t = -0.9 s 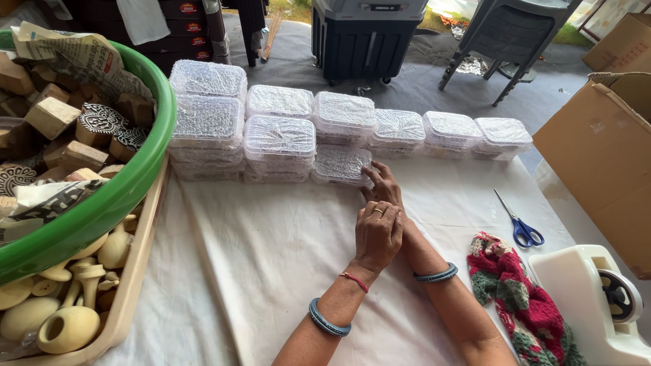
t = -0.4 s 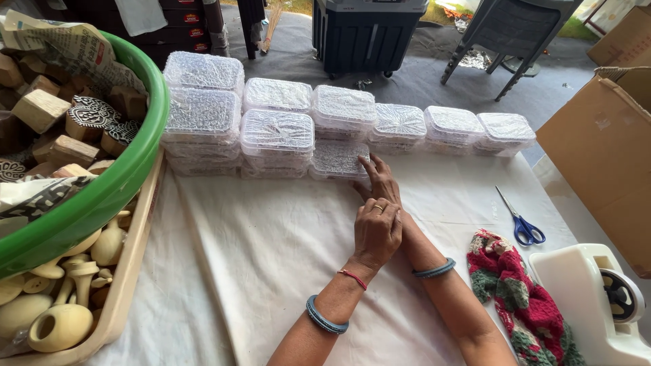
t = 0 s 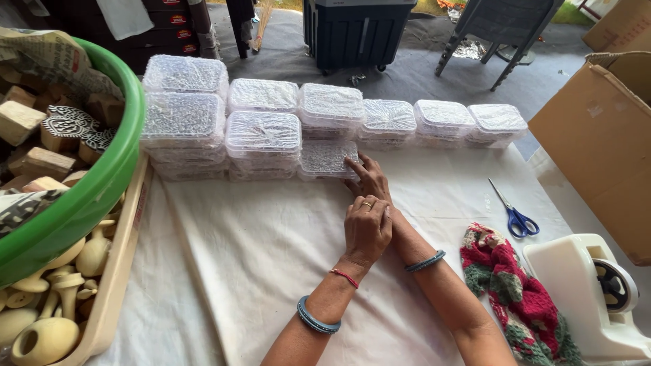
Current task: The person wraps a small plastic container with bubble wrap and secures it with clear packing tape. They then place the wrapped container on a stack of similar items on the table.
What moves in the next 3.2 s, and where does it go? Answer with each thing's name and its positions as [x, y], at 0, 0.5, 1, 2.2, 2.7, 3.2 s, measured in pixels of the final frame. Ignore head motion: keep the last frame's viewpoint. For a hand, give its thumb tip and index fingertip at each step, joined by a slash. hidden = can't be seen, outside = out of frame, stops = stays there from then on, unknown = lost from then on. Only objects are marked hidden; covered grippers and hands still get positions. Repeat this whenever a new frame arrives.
left hand: [387, 209]/[386, 204] [388, 208]/[386, 205] [388, 209]/[387, 206] outside [411, 344]/[415, 332] unknown
right hand: [343, 180]/[346, 158] [344, 182]/[344, 164] [354, 188]/[356, 165] [385, 230]/[384, 220] stops

